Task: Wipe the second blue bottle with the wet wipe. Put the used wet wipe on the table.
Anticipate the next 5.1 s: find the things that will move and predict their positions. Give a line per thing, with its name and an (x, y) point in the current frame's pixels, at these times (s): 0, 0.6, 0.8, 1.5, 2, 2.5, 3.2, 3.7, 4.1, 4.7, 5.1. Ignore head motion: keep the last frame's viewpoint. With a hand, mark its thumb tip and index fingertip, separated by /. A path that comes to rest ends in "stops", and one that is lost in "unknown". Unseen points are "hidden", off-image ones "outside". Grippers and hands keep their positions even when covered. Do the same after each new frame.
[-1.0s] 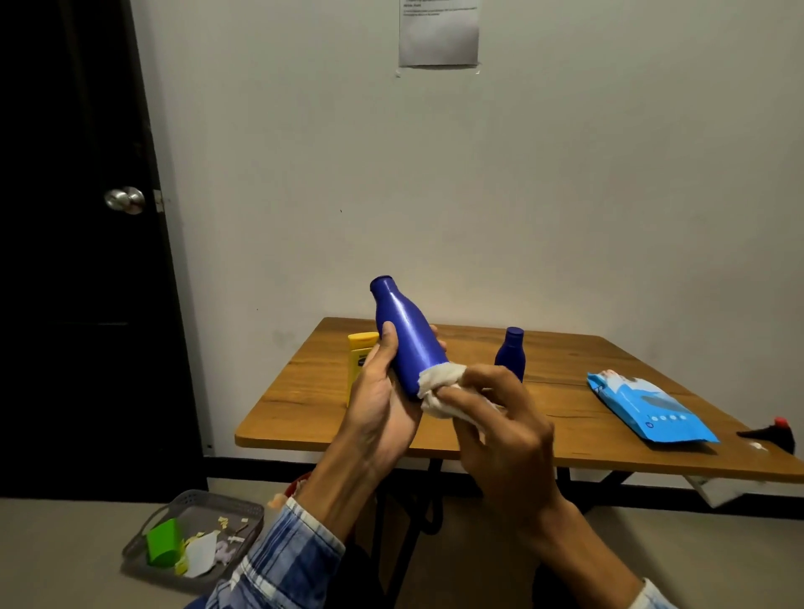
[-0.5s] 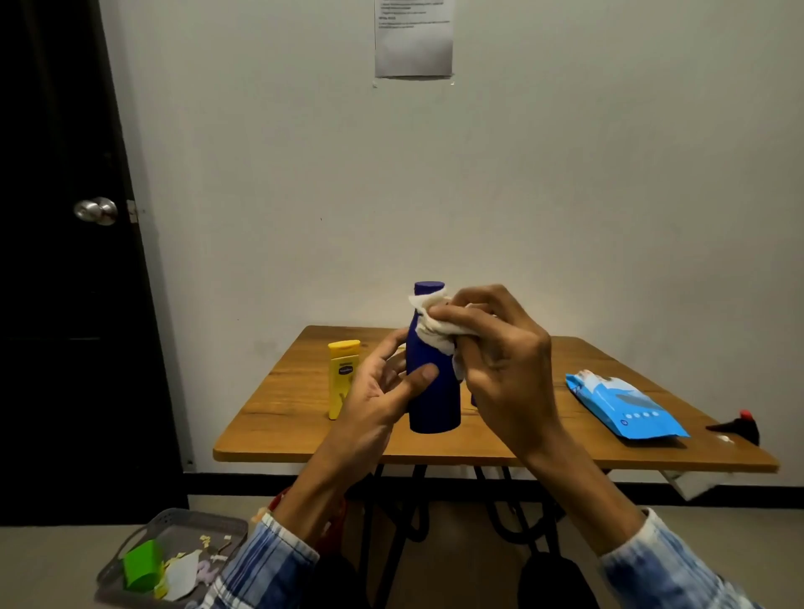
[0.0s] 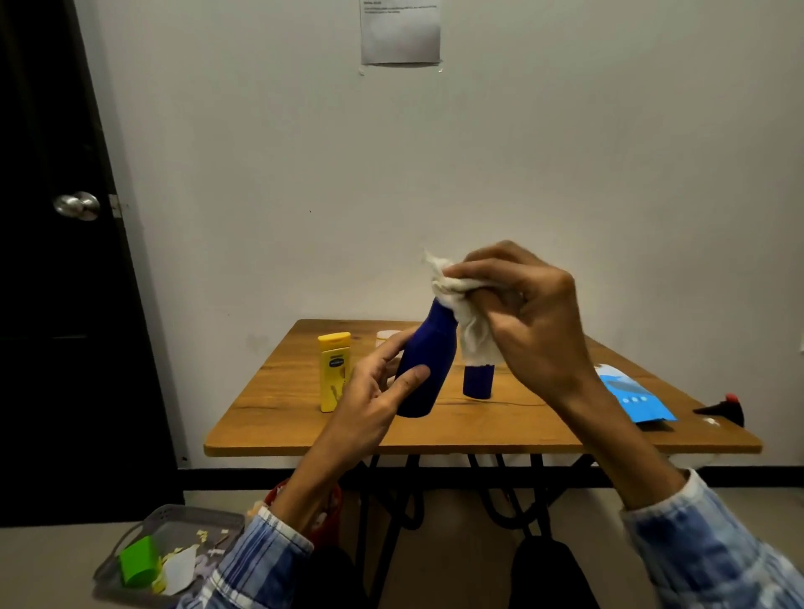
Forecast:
blue plastic bottle: (430, 352) (424, 359) (415, 350) (400, 347) (461, 369) (526, 367) (540, 374) stops
crumpled white wet wipe: (465, 304) (438, 322) (430, 336) (420, 391) (522, 386) (599, 366) (604, 367) (601, 368) (598, 369) (595, 369) (591, 372)
left hand: (422, 368)/(424, 328) (416, 359)/(420, 325) (410, 352)/(411, 317) (395, 348)/(399, 324) (456, 372)/(452, 345) (520, 374)/(520, 358) (532, 386)/(533, 357) (532, 394)/(532, 357) (534, 398)/(533, 358) (532, 401)/(533, 357) (527, 401)/(522, 359)
right hand: (466, 288)/(451, 272) (451, 333)/(441, 309) (441, 344)/(434, 324) (425, 407)/(420, 386) (526, 383)/(517, 366) (612, 348)/(608, 333) (613, 350)/(613, 337) (608, 351)/(608, 339) (608, 353)/(606, 340) (606, 355)/(603, 341) (602, 356)/(600, 343)

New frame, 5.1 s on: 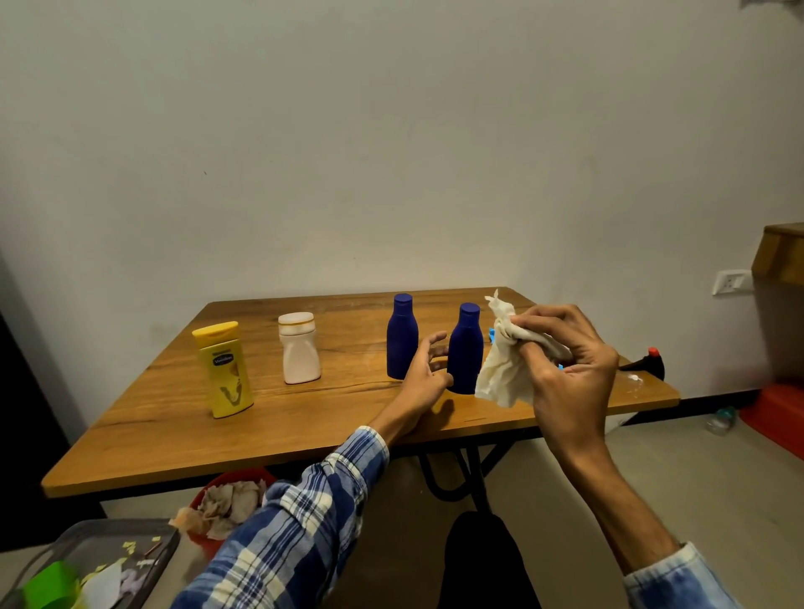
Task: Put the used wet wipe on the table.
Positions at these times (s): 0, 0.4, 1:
crumpled white wet wipe: (506, 353) (507, 369) (500, 380)
left hand: (451, 381)/(446, 334) (427, 386)/(426, 344) (433, 381)/(442, 344)
right hand: (518, 333)/(515, 319) (523, 354)/(513, 335) (511, 375)/(506, 356)

